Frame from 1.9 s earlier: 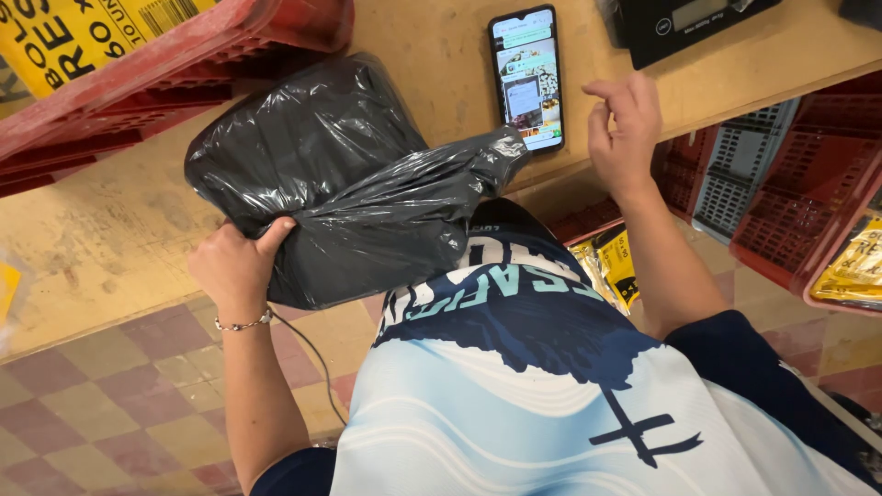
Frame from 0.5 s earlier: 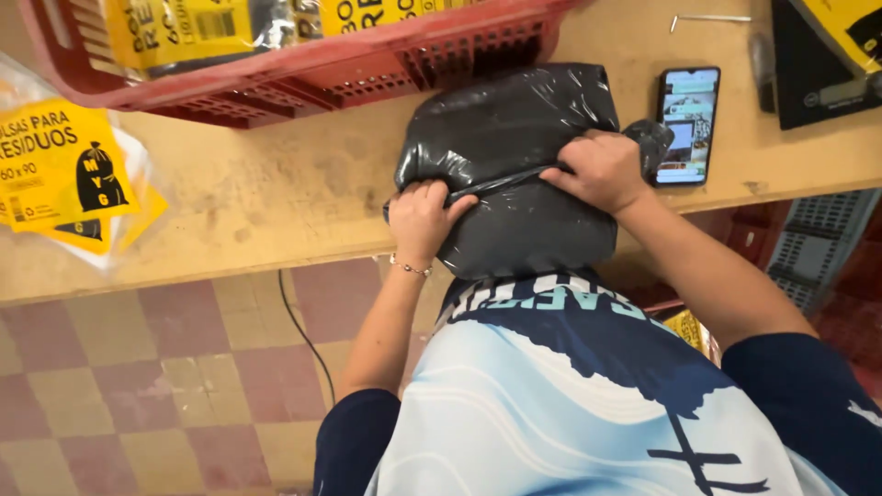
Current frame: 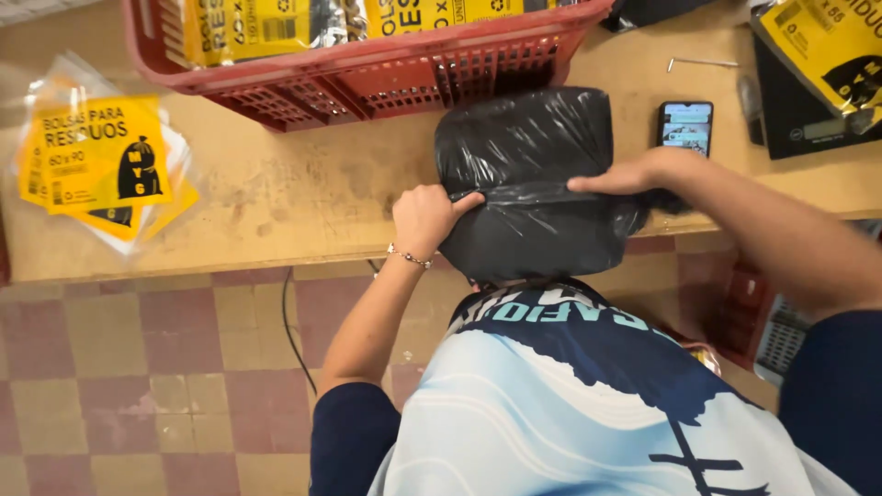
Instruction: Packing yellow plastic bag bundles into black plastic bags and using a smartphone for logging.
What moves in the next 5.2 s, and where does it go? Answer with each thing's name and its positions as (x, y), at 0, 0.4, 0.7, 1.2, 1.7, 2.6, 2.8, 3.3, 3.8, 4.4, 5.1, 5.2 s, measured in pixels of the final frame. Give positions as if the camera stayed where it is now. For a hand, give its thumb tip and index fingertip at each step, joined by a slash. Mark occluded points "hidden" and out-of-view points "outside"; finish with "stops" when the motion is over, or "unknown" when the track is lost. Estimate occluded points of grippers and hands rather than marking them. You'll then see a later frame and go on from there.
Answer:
filled black plastic bag: (531, 183) (505, 197) (491, 203) (517, 166) (552, 172) (562, 159) (565, 158) (554, 164) (546, 158) (539, 167) (533, 183) (535, 187)
left hand: (483, 197)/(440, 207) (460, 240)/(439, 248) (498, 262)/(482, 273) (588, 230)/(585, 215) (575, 228)/(555, 226) (574, 175)/(592, 159) (575, 170)/(587, 155) (556, 202)/(545, 207) (536, 186)/(532, 185) (515, 216)/(497, 218) (500, 232)/(485, 233) (498, 231)/(484, 231)
right hand: (565, 183)/(615, 192) (572, 172)/(552, 192) (480, 133)/(476, 155) (494, 186)/(498, 210) (524, 177)/(535, 191) (561, 177)/(565, 193) (565, 179)/(574, 195) (560, 199)/(572, 199) (556, 185)/(555, 185) (566, 175)/(581, 162) (566, 169)/(588, 161) (574, 160)/(595, 157)

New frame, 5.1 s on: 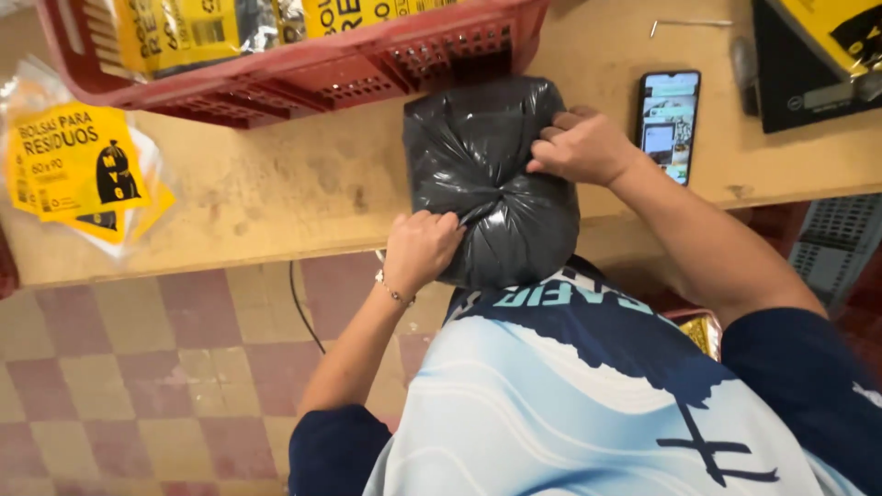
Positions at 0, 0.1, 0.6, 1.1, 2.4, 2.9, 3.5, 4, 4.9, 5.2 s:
black smartphone: (667, 130) (667, 130) (667, 130) (667, 130) (667, 130) (667, 130) (667, 130) (668, 126) (527, 154) (533, 151)
left hand: (460, 233)/(446, 235) (455, 235)/(442, 236) (511, 177)/(497, 163) (489, 198)/(504, 183) (438, 181)/(439, 184) (420, 195)/(429, 185) (474, 195)/(482, 173) (515, 212)/(513, 169) (487, 190)/(489, 154) (491, 187)/(487, 149)
right hand: (524, 166)/(550, 154) (533, 157)/(558, 150) (501, 193)/(502, 206) (500, 200)/(500, 199) (517, 215)/(538, 224) (592, 212)/(594, 211) (657, 195)/(664, 176) (632, 173)/(711, 127) (532, 231)/(547, 162) (536, 229)/(551, 160)

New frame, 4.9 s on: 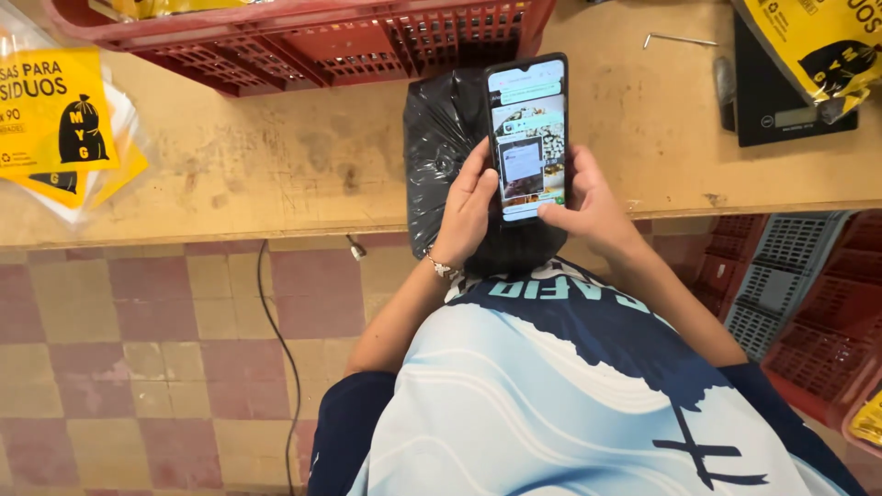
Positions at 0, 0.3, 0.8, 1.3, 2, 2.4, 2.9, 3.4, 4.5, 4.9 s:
black smartphone: (529, 139) (534, 138) (536, 137) (536, 137) (538, 138) (536, 138) (533, 138) (520, 139) (498, 141) (516, 121)
left hand: (487, 172)/(492, 138) (491, 170)/(490, 133) (500, 174)/(496, 134) (502, 183)/(495, 135) (504, 181)/(498, 134) (503, 191)/(494, 134) (503, 206)/(493, 132) (493, 205)/(481, 131) (481, 194)/(462, 120) (493, 182)/(473, 113)
right hand: (529, 214)/(548, 148) (532, 214)/(551, 148) (530, 206)/(555, 146) (526, 211)/(557, 144) (523, 206)/(557, 147) (550, 205)/(557, 150) (542, 202)/(550, 148) (534, 196)/(541, 141) unknown

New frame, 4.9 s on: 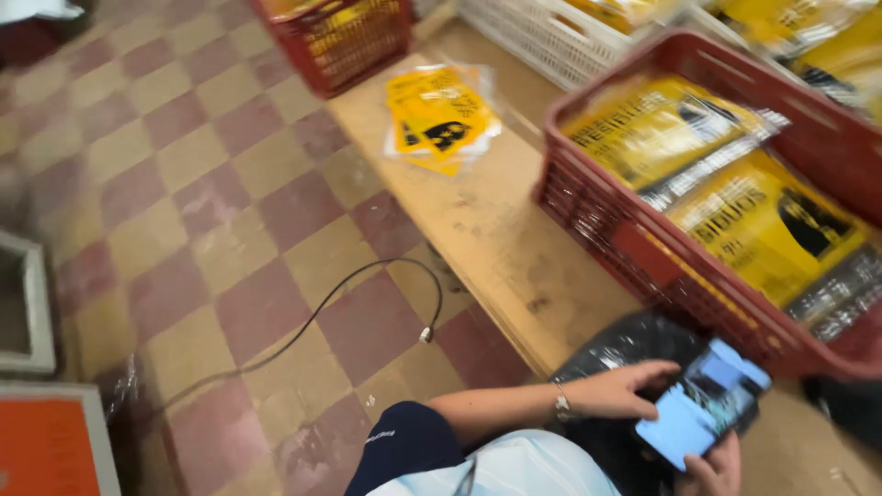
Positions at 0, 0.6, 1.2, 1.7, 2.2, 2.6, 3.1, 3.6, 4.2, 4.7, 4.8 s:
black smartphone: (703, 406) (707, 431) (709, 432) stops
left hand: (650, 419)/(677, 370) (636, 440)/(683, 390) (642, 443)/(687, 396) (656, 445)/(689, 398) (658, 448)/(688, 396) (643, 442)/(688, 397) (643, 441)/(686, 398) (651, 448)/(686, 398) (643, 442)/(686, 398) stops
right hand: (686, 464)/(710, 418) (665, 487)/(722, 443) (673, 489)/(723, 450) (680, 483)/(719, 449) (662, 481)/(720, 451) (666, 481)/(720, 452) (679, 488)/(718, 454) stops

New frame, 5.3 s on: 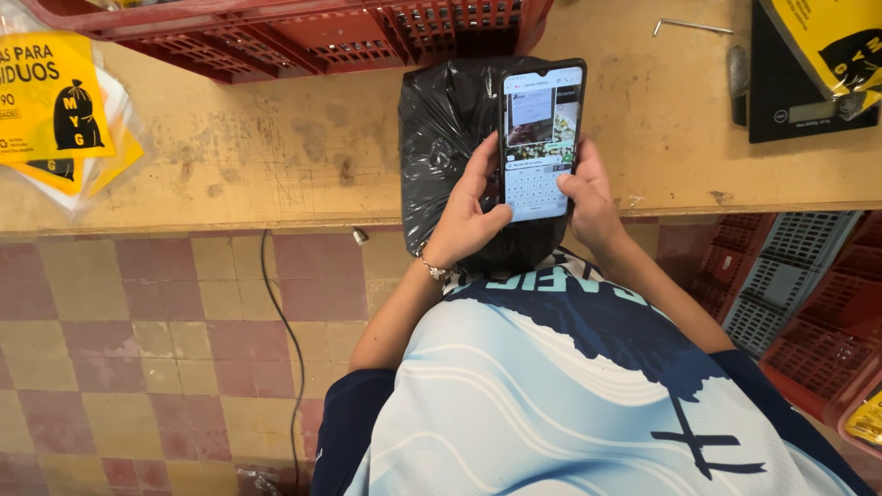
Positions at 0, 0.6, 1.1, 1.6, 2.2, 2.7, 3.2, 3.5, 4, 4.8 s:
filled black plastic bag: (474, 165) (474, 165) (474, 165) (474, 165) (474, 165) (474, 165) (474, 165) (474, 165) (474, 165) (441, 193)
black smartphone: (542, 142) (547, 145) (546, 145) (543, 146) (542, 146) (641, 124) (658, 118) (659, 121) (650, 129) (650, 129)
left hand: (501, 209)/(498, 131) (506, 213)/(504, 133) (506, 211)/(503, 133) (506, 209)/(503, 133) (498, 190)/(501, 133) (501, 190)/(501, 145) (513, 197)/(495, 140) (506, 194)/(489, 140) (484, 192)/(437, 139) (380, 177)/(382, 164)
right hand: (558, 176)/(559, 134) (570, 155)/(564, 126) (570, 155)/(563, 126) (568, 158)/(561, 128) (570, 156)/(562, 128) (671, 126)/(662, 137) (687, 121)/(674, 134) (692, 125)/(681, 125) (679, 167)/(690, 147) (482, 199)/(497, 132)

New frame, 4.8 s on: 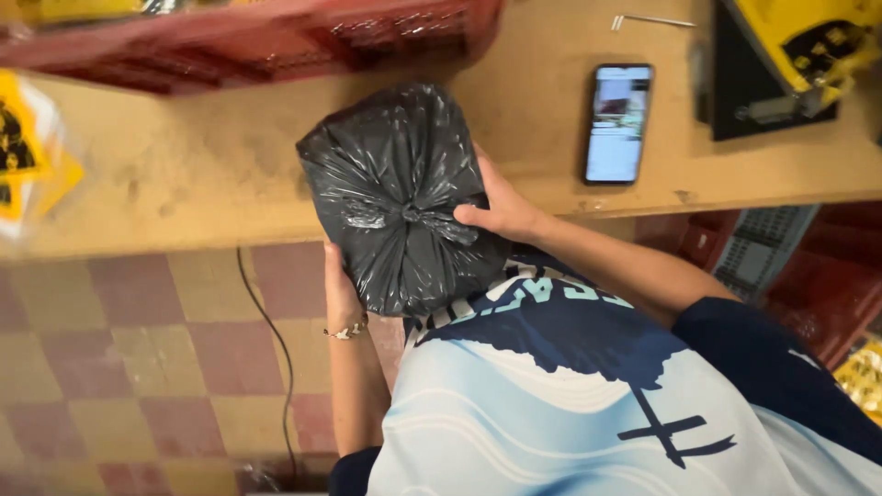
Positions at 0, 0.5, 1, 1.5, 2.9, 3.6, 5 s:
filled black plastic bag: (405, 201) (145, 249) (75, 183) (84, 166) (121, 184) stops
left hand: (334, 193)/(338, 173) outside/(47, 253) outside/(20, 191) outside/(4, 185) (632, 378)/(627, 393) (675, 344)/(674, 322) outside
right hand: (446, 211)/(462, 135) (87, 168)/(135, 181) (49, 155)/(74, 111) (130, 137)/(166, 95) (717, 164)/(716, 163) outside outside

